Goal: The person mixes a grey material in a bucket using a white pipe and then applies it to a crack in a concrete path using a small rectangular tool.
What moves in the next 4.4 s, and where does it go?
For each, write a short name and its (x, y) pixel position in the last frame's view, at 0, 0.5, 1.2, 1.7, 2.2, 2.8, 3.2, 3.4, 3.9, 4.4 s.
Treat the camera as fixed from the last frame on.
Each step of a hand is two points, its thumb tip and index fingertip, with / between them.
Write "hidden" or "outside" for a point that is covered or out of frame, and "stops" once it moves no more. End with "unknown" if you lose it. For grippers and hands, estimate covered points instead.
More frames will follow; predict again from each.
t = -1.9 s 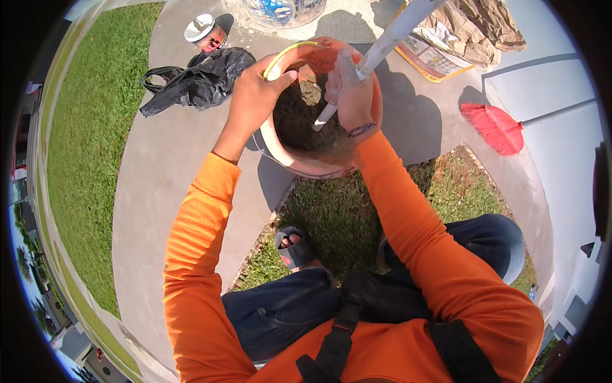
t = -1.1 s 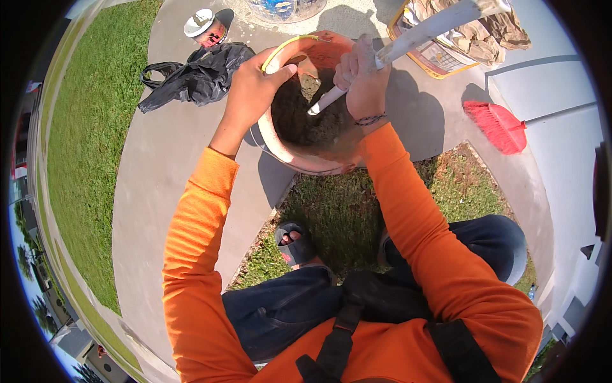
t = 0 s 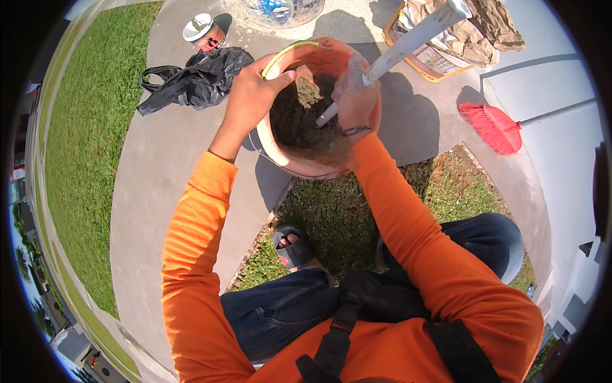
white plastic pipe: (373, 73) (376, 74) (386, 49) (392, 60) (388, 79) (361, 84) (376, 68) (378, 74) (362, 77) (363, 69)
orange bucket with yellow handle grip: (318, 108) (305, 101) (303, 103) (309, 104) (313, 103) (315, 108) (317, 107) (314, 109) (316, 107) (333, 112)
left hand: (292, 74)/(288, 58) (270, 66)/(267, 56) (270, 66)/(267, 56) (279, 67)/(274, 54) (284, 67)/(278, 56) (289, 72)/(285, 57) (296, 73)/(289, 54) (288, 75)/(283, 60) (284, 74)/(280, 56) (320, 83)/(318, 64)
right hand: (353, 52)/(345, 80) (358, 49)/(351, 77) (360, 30)/(361, 64) (373, 35)/(370, 67) (373, 54)/(361, 78) (339, 64)/(332, 94) (353, 51)/(348, 78) (360, 46)/(354, 79) (344, 53)/(336, 77) (339, 48)/(327, 74)

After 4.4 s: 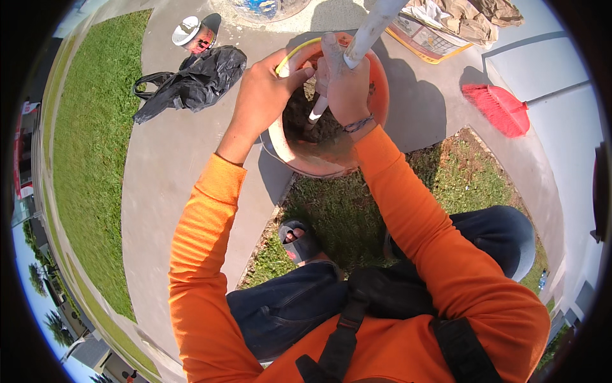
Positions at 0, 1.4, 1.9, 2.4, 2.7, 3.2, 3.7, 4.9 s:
white plastic pipe: (353, 56) (377, 50) (390, 63) (370, 52) (377, 60) (395, 58) (379, 57) (379, 62)
left hand: (309, 75)/(306, 56) (309, 69)/(302, 58) (303, 65)/(297, 51) (305, 67)/(299, 54) (301, 63)/(293, 51) (295, 66)/(289, 53) stops
right hand: (325, 37)/(316, 65) (361, 30)/(354, 57) (370, 36)/(357, 52) (347, 35)/(340, 56) (361, 39)/(357, 64) (368, 32)/(351, 41) (360, 37)/(358, 64) (365, 37)/(358, 64)

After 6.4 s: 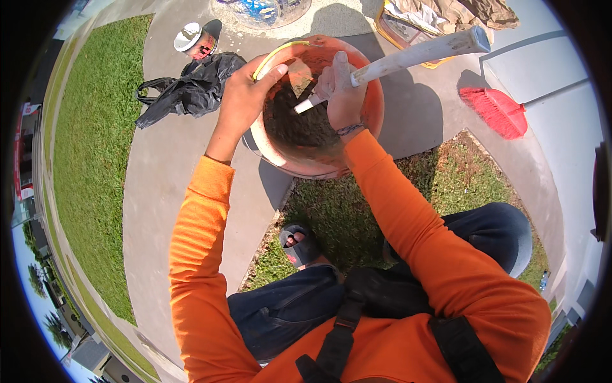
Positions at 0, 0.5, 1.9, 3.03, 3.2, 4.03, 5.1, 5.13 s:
white plastic pipe: (361, 77) (354, 86) (378, 57) (384, 59) (387, 64) (393, 62) (372, 68) (372, 70)
left hand: (283, 67)/(280, 57) (286, 68)/(283, 56) (287, 67)/(284, 57) (287, 68)/(280, 58) (289, 67)/(281, 57) (293, 68)/(286, 60) (300, 67)/(294, 58) (297, 66)/(291, 56)
right hand: (340, 52)/(334, 82) (331, 60)/(323, 90) (357, 36)/(358, 64) (371, 36)/(365, 65) (371, 40)/(364, 67) (365, 39)/(355, 63) (354, 42)/(348, 67) (355, 42)/(350, 68)

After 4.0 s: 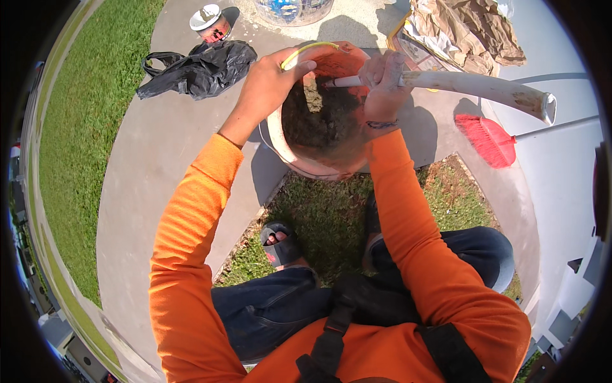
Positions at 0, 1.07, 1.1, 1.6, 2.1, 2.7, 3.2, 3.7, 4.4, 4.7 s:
white plastic pipe: (409, 79) (387, 81) (386, 82) (400, 78) (395, 63) (375, 78) (381, 71) (409, 84) (402, 83) (404, 83)
orange bucket with yellow handle grip: (323, 109) (332, 109) (332, 108) (328, 111) (323, 107) (333, 112) (334, 112) (336, 111) (331, 108) (331, 108)
right hand: (389, 53)/(373, 73) (375, 53)/(364, 76) (376, 53)/(366, 77) (387, 55)/(376, 77) (382, 45)/(370, 71) (355, 55)/(342, 74) (371, 48)/(361, 73) (396, 53)/(380, 75) (394, 52)/(381, 76) (387, 52)/(375, 73)

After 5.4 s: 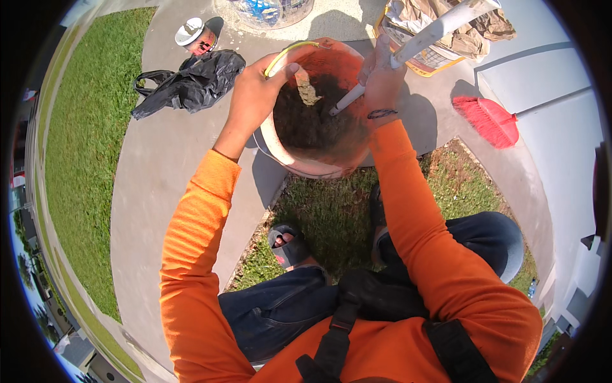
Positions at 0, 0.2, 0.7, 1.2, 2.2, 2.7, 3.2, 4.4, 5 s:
white plastic pipe: (399, 58) (409, 52) (414, 60) (415, 61) (414, 40) (409, 41) (364, 81) (351, 61) (372, 62)
orange bucket with yellow handle grip: (320, 107) (319, 109) (315, 110) (305, 106) (314, 108) (312, 107) (315, 107) (314, 106) (329, 111)
left hand: (296, 67)/(290, 57) (295, 67)/(288, 57) (294, 69)/(288, 59) (272, 66)/(267, 60) (289, 66)/(281, 58) (285, 66)/(277, 58) (288, 66)/(280, 58) (275, 67)/(270, 61) (308, 75)/(303, 62)
right hand: (381, 34)/(373, 62) (392, 28)/(384, 57) (406, 40)/(393, 64) (474, 35)/(456, 48) (397, 20)/(386, 50) (393, 19)/(389, 52) (349, 57)/(335, 76) (329, 46)/(327, 70) (351, 42)/(350, 71)

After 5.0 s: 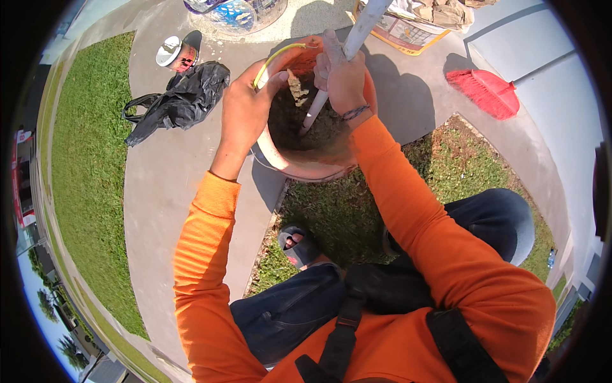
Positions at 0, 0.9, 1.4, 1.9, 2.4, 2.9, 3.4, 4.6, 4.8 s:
white plastic pipe: (350, 50) (360, 43) (346, 47) (344, 57) (358, 59) (352, 40) (351, 56) (348, 54) (369, 52)
orange bucket with yellow handle grip: (315, 108) (310, 102) stops
left hand: (286, 75)/(280, 62) (269, 71)/(265, 63) (271, 67)/(266, 59) (278, 66)/(270, 60) (272, 66)/(265, 61) (265, 68)/(262, 65) (265, 69)/(264, 63) (263, 69)/(260, 64) (262, 71)/(260, 65)
right hand: (324, 33)/(329, 63) (329, 32)/(322, 53) (322, 31)/(329, 58) (320, 33)/(316, 60) (326, 36)/(314, 48) (321, 24)/(313, 50) (326, 41)/(321, 60) (335, 31)/(330, 58) (331, 26)/(326, 57)

